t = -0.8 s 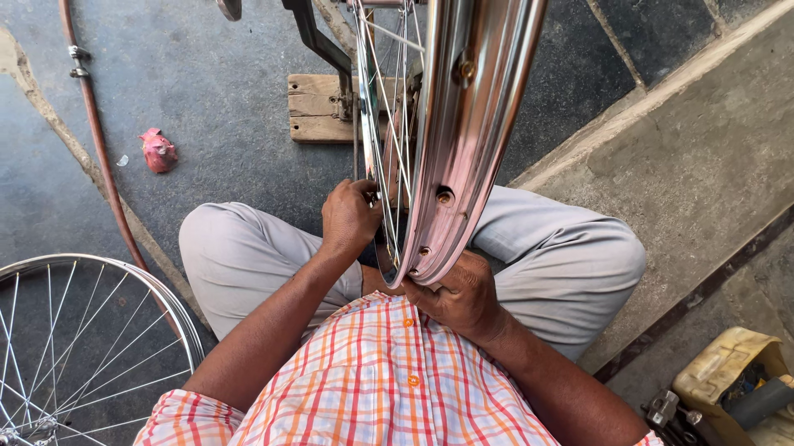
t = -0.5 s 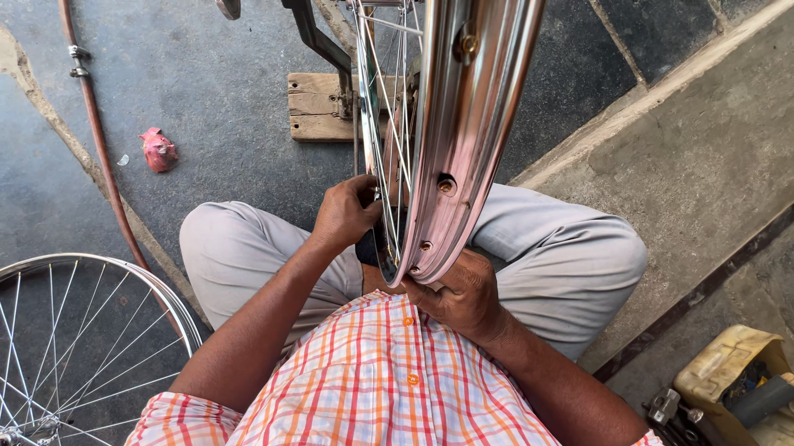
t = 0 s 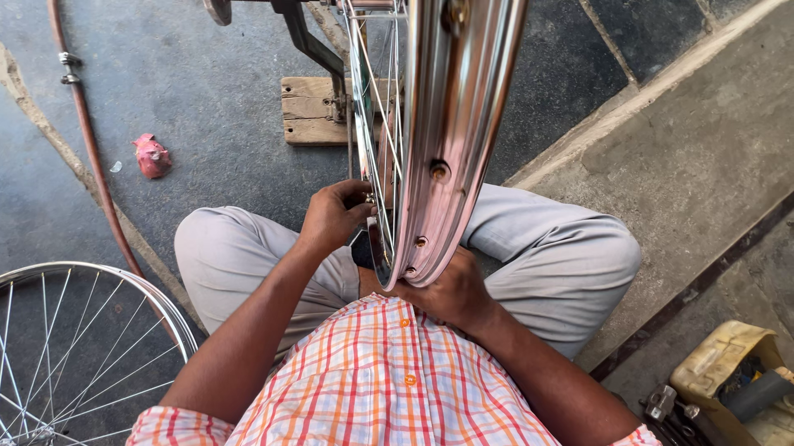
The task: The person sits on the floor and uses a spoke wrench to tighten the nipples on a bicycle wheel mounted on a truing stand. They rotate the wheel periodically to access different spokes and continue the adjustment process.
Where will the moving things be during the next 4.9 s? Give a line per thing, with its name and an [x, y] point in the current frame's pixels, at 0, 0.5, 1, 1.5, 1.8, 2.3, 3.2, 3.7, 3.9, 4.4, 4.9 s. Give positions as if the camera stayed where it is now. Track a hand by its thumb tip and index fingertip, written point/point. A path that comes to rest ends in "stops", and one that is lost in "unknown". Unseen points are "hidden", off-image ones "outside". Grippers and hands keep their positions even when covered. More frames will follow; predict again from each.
small metal spoke wrench: [370, 201] [370, 201] [368, 200] [371, 203] [370, 213] [367, 199] [318, 204] [318, 203] [327, 202] [352, 205] [366, 195]
left hand: [369, 206]/[368, 187] [370, 197]/[375, 190] [377, 201]/[369, 194] [379, 209]/[384, 200] [376, 219]/[385, 206] [367, 201]/[365, 183] [324, 208]/[321, 191] [325, 207]/[321, 190] [331, 209]/[328, 191] [354, 211]/[352, 192] [366, 200]/[366, 180]
right hand: [391, 288]/[406, 272] [392, 283]/[402, 266] [390, 283]/[400, 265] [391, 285]/[404, 277] [392, 287]/[405, 276] [396, 296]/[406, 268] [391, 274]/[395, 247] [388, 278]/[401, 255] [390, 276]/[403, 257] [389, 274]/[403, 267] [388, 275]/[398, 256]

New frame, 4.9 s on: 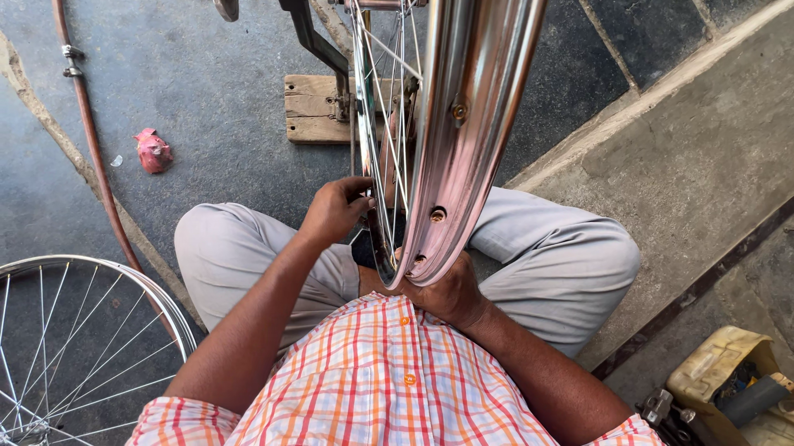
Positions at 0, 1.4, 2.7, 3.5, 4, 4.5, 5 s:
chrome spoked bicycle wheel: [440, 139] [438, 140] [464, 130] [451, 141] [445, 143] stops
small metal spoke wrench: [370, 196] [362, 197] [318, 185] [365, 198] [373, 202] [367, 205] [373, 202]
left hand: [370, 201]/[371, 181] [354, 192]/[360, 187] [325, 188]/[313, 174] [367, 204]/[365, 190] [376, 205]/[379, 195] [364, 194]/[365, 190] [374, 204]/[375, 193]
right hand: [391, 276]/[402, 257] [388, 278]/[404, 268] [394, 286]/[405, 259] [388, 286]/[403, 259] [390, 286]/[402, 265] [389, 286]/[405, 277] [389, 285]/[407, 277]

